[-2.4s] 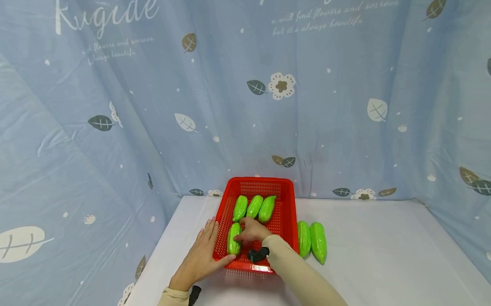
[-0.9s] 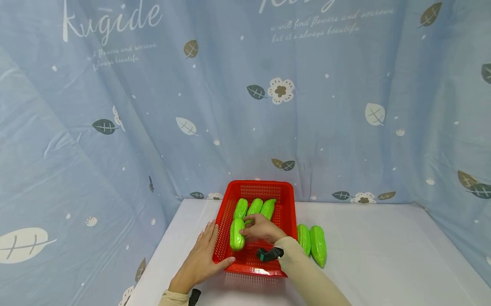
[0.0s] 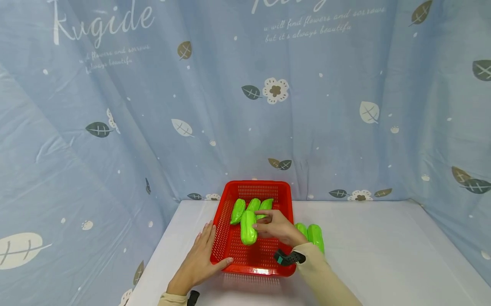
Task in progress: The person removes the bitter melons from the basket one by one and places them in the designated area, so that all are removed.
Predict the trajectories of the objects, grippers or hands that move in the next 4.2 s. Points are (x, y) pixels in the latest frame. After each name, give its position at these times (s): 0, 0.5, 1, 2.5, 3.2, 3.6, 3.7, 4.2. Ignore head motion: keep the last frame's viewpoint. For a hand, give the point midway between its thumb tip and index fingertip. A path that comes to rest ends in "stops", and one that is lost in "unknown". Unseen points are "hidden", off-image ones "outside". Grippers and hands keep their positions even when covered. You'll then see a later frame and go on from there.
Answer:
green bitter melon: (249, 228) (261, 224) (280, 221) (323, 225) (331, 231) (333, 236) (333, 237) (333, 241)
right hand: (251, 222) (266, 218) (284, 216) (330, 222) (339, 229) (340, 234) (340, 235) (339, 239)

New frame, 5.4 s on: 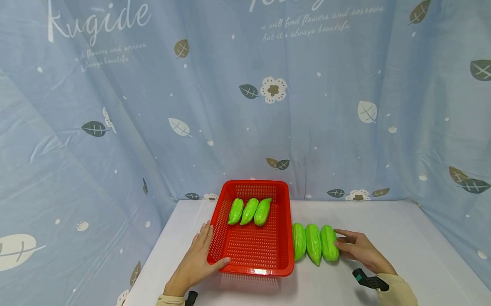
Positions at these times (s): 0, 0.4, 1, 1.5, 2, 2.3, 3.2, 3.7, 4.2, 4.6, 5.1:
right hand: (335, 239) (335, 240) (337, 239) (340, 234) (334, 223) (324, 220) (291, 211) (276, 209) (267, 209) (265, 207) (264, 206)

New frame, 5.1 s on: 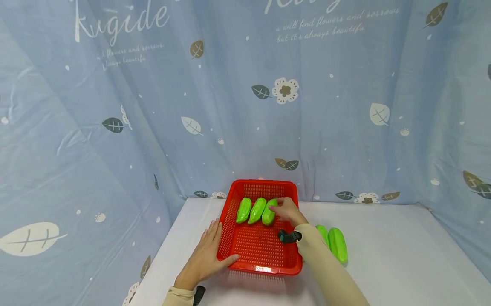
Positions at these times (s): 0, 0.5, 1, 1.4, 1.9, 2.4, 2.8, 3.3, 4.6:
right hand: (272, 206) (273, 208) (274, 212) (272, 213) (272, 214) stops

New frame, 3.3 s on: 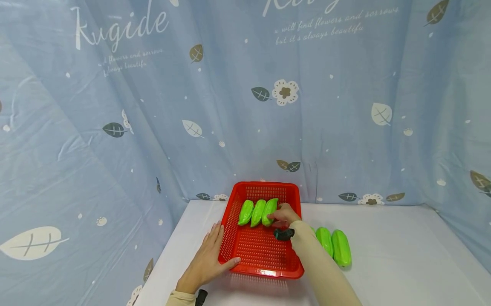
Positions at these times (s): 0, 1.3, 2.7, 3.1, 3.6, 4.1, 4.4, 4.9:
green bitter melon: (269, 212) (270, 214) (270, 210) (273, 211) (282, 213) (294, 214) (302, 216) (312, 217)
right hand: (269, 217) (270, 215) (273, 210) (278, 211) (286, 212) (299, 214) (307, 216) (319, 217)

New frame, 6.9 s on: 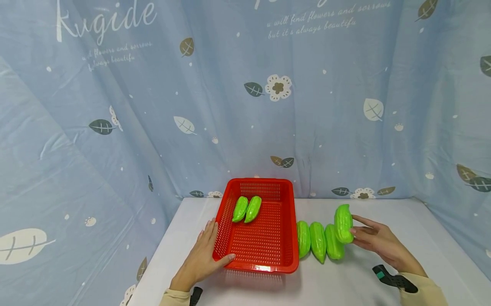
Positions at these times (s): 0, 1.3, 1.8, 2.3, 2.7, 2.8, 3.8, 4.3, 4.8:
green bitter melon: (344, 224) (353, 235) (352, 238) stops
right hand: (353, 225) (362, 235) (361, 239) (359, 241) (359, 242) (358, 242) (360, 242) (365, 239) (353, 216)

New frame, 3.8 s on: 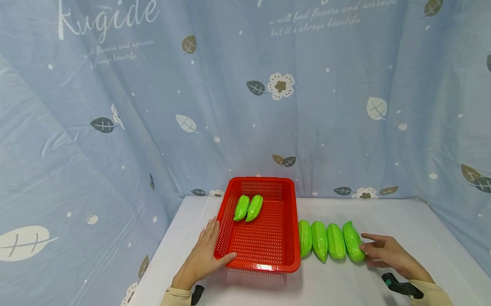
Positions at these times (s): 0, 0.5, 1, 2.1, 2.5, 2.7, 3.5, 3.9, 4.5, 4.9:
right hand: (362, 242) (367, 239) (356, 216) (295, 196) (281, 196) (275, 195) (263, 198) (262, 200) (260, 201) (259, 203)

